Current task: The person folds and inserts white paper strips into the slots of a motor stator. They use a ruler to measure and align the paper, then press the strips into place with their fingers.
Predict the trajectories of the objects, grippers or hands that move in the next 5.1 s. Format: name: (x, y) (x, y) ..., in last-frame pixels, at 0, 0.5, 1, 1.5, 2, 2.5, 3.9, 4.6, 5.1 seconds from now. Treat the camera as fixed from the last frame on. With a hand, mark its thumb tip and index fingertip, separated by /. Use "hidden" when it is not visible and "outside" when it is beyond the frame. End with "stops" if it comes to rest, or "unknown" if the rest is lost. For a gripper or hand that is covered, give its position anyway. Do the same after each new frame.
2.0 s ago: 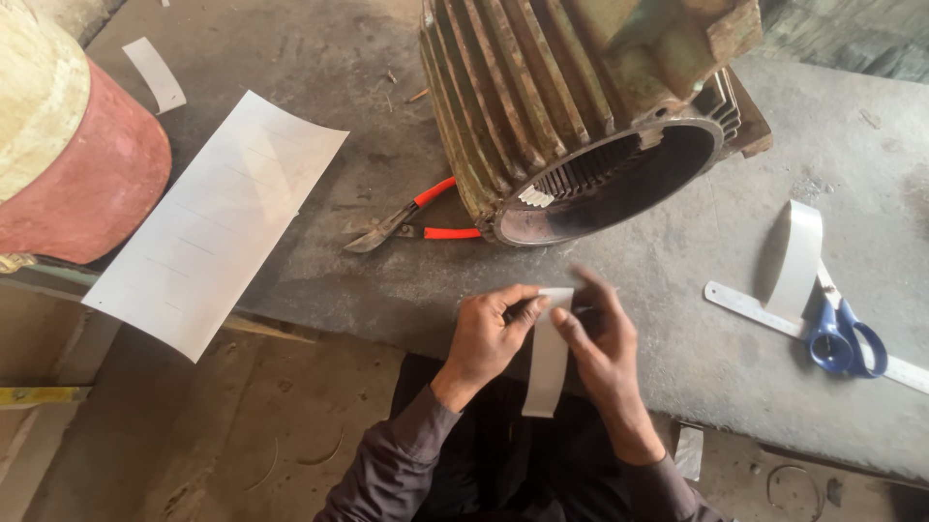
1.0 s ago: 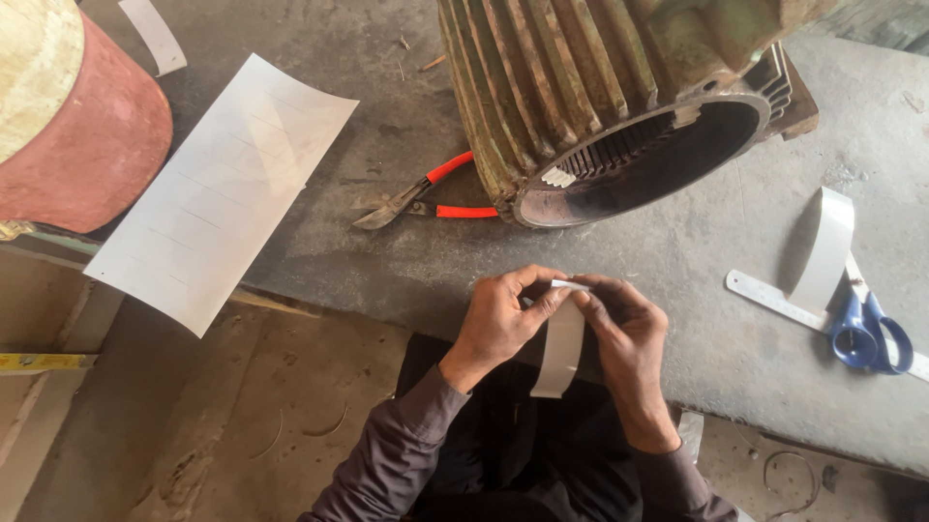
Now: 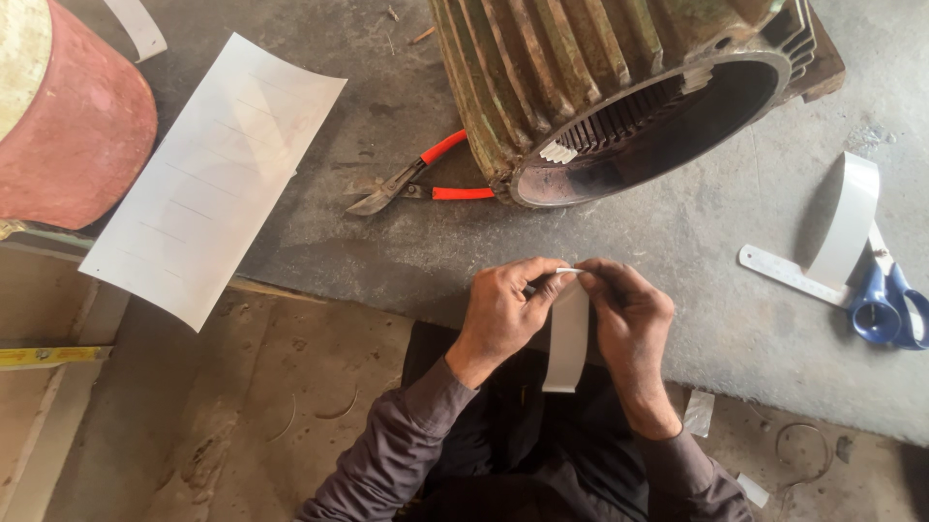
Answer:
white paper strip: (568, 331) (578, 331) (585, 327) (584, 329) (585, 324) (591, 321) (595, 315) (562, 316) (545, 318)
left hand: (570, 274)/(566, 265) (585, 279)/(580, 261) (591, 268)/(584, 259) (601, 266)/(592, 256) (600, 262)/(592, 253) (609, 263)/(604, 251) (610, 244)/(609, 243) (584, 239)/(584, 232) (566, 250)/(574, 244)
right hand: (586, 276)/(584, 263) (601, 274)/(600, 261) (611, 270)/(609, 256) (612, 271)/(615, 258) (611, 270)/(614, 256) (622, 267)/(625, 253) (626, 255)/(628, 243) (601, 250)/(603, 245) (583, 266)/(584, 254)

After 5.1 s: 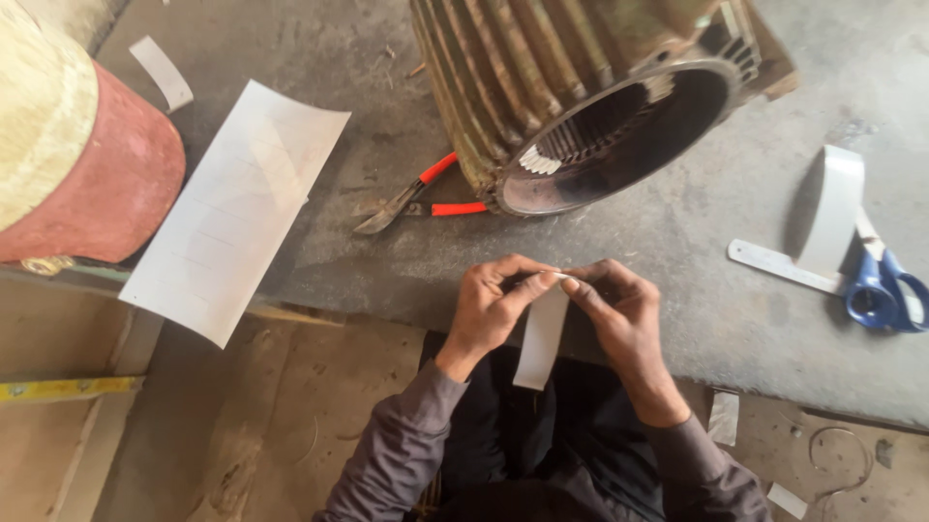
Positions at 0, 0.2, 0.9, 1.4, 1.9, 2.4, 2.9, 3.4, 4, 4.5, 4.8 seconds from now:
white paper strip: (544, 331) (420, 255) (438, 244) (451, 265) stops
white paper strip: (836, 207) (836, 207) (735, 226) (575, 299) (552, 297) (592, 289) (601, 286) (616, 298) (608, 302) (600, 304) (598, 303)
left hand: (552, 272)/(558, 266) (413, 302)/(407, 295) (488, 330)/(480, 308) (569, 299)/(567, 279) (616, 315)/(623, 304) (597, 259)/(607, 240) (612, 255)/(608, 234) (618, 263)/(616, 252) (612, 268)/(612, 254) (604, 273)/(607, 252) (601, 272)/(604, 253)
right hand: (568, 283)/(569, 274) (605, 309)/(608, 282) (731, 251)/(775, 214) (600, 308)/(622, 283) (666, 293)/(669, 271) (612, 256)/(610, 246) (618, 252)/(616, 244) (624, 260)/(636, 242) (620, 266)/(639, 238) (614, 268)/(633, 241) (612, 268)/(638, 238)

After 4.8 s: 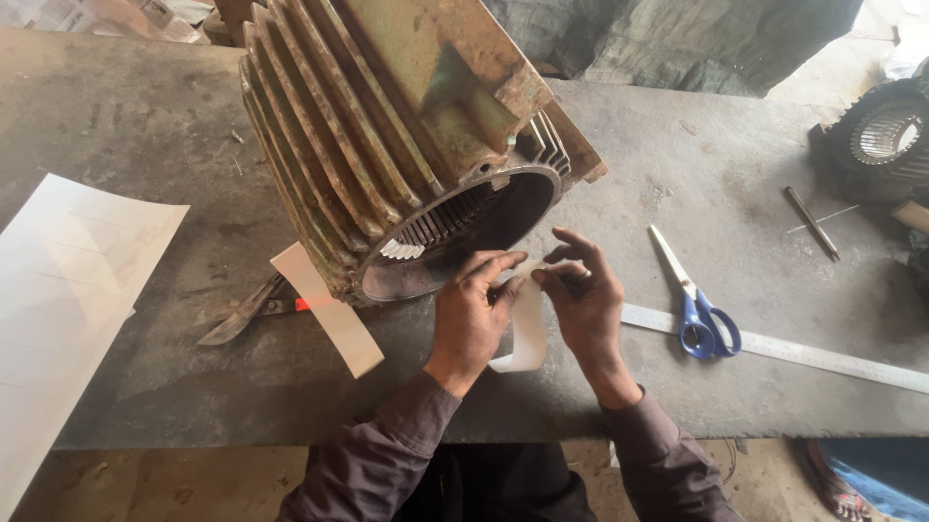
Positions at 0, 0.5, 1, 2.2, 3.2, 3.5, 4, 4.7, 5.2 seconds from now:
white paper strip: (528, 322) (526, 323) (519, 325) (514, 340) (514, 342) (511, 344) (509, 344) (518, 338) (501, 340)
left hand: (525, 278)/(526, 253) (524, 281)/(523, 254) (518, 279)/(524, 252) (517, 282)/(517, 254) (504, 278)/(502, 266) (503, 278)/(500, 269) (504, 282)/(508, 260) (503, 281)/(490, 278) (508, 281)/(509, 263)
right hand: (537, 274)/(563, 231) (535, 275)/(556, 232) (526, 278)/(529, 261) (535, 266)/(532, 253) (517, 286)/(515, 271) (517, 283)/(517, 268) (520, 283)/(521, 264) (526, 280)/(536, 264) (521, 285)/(524, 256)

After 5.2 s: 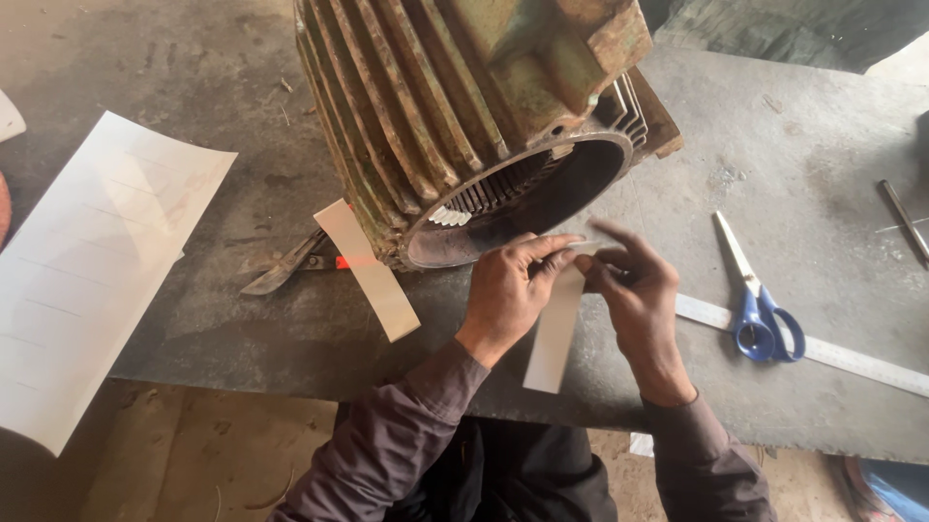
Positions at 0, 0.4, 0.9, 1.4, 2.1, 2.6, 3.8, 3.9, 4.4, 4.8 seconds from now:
white paper strip: (557, 318) (553, 318) (562, 315) (580, 302) (562, 317) (553, 316) (569, 319) (569, 320) (568, 320) (578, 322)
left hand: (573, 256)/(575, 237) (567, 260)/(585, 225) (573, 256)/(579, 235) (562, 254)/(569, 250) (569, 266)/(575, 250) (571, 249)/(574, 239) (574, 256)/(574, 243) (574, 256)/(573, 243) (571, 255)/(569, 245) (582, 262)/(579, 256)
right hand: (585, 262)/(591, 230) (590, 258)/(590, 239) (595, 259)/(598, 235) (609, 253)/(620, 249) (593, 259)/(608, 252) (590, 260)/(595, 253) (591, 263)/(595, 249) (591, 264)/(595, 250) (581, 266)/(587, 247) (590, 267)/(591, 258)

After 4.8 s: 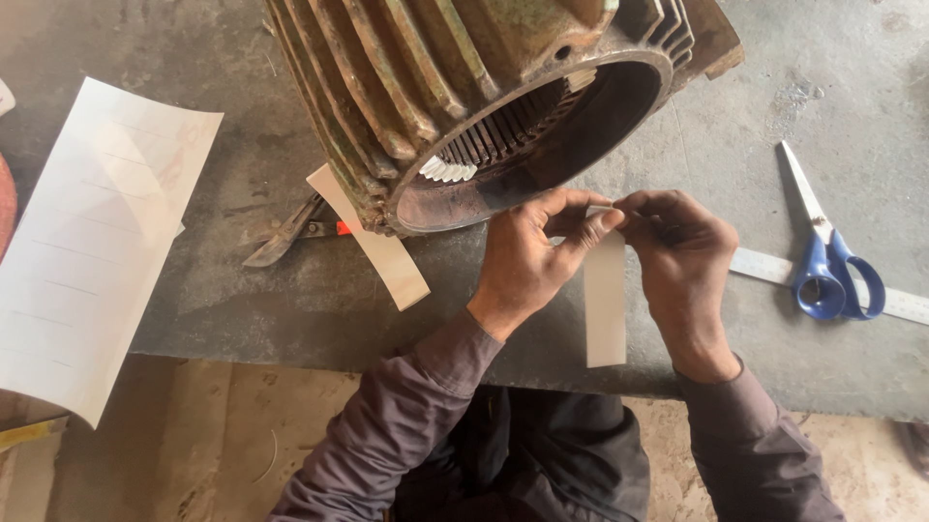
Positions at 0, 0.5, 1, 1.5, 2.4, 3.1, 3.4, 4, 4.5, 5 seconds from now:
white paper strip: (605, 286) (600, 287) (599, 280) (585, 278) (592, 269) (590, 274) stops
left hand: (609, 213)/(606, 205) (599, 207)/(595, 194) (604, 213)/(598, 188) (603, 208)/(604, 182) (594, 202)/(592, 173) (593, 201)/(596, 188) (601, 203)/(600, 199) (596, 203)/(594, 191) (596, 205)/(591, 193) (593, 200)/(586, 192)
right hand: (621, 217)/(622, 206) (610, 220)/(617, 198) (632, 208)/(636, 203) (625, 208)/(633, 191) (626, 203)/(648, 187) (623, 207)/(637, 186) (622, 208)/(622, 208) (609, 214)/(612, 194) stops

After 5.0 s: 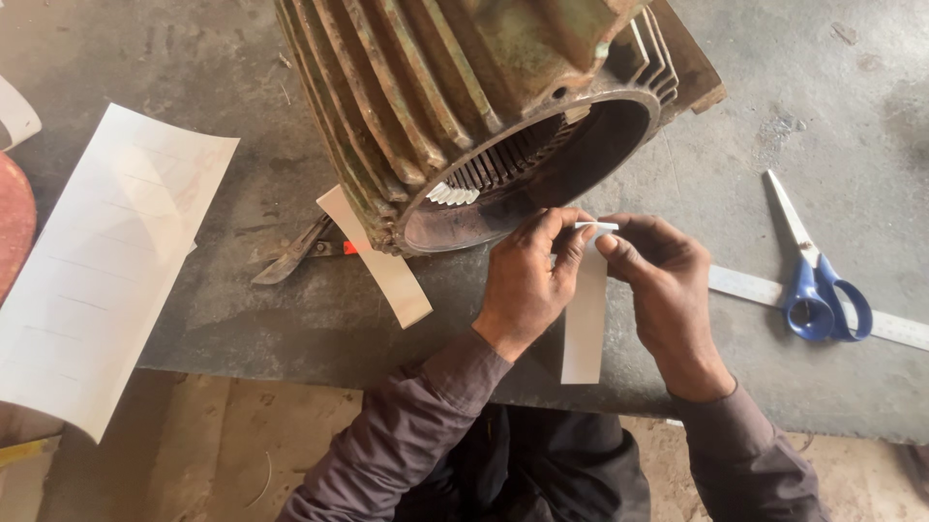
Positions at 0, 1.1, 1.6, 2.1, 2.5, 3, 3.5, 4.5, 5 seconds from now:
white paper strip: (586, 304) (589, 309) (582, 308) (578, 305) (573, 302) (576, 302) (574, 306) (582, 315) (665, 440)
left hand: (591, 229)/(585, 220) (600, 234)/(594, 227) (597, 232)/(592, 223) (606, 237)/(597, 228) (609, 243)/(599, 228) (603, 236)/(599, 226) (601, 234)/(597, 229) (590, 237)/(591, 235) (542, 477)/(548, 450)
right hand: (606, 240)/(606, 222) (614, 241)/(615, 233) (615, 241)/(609, 228) (626, 236)/(619, 233) (626, 241)/(619, 235) (625, 245)/(626, 236) (614, 242)/(615, 232) (618, 240)/(609, 230) (812, 465)/(797, 440)

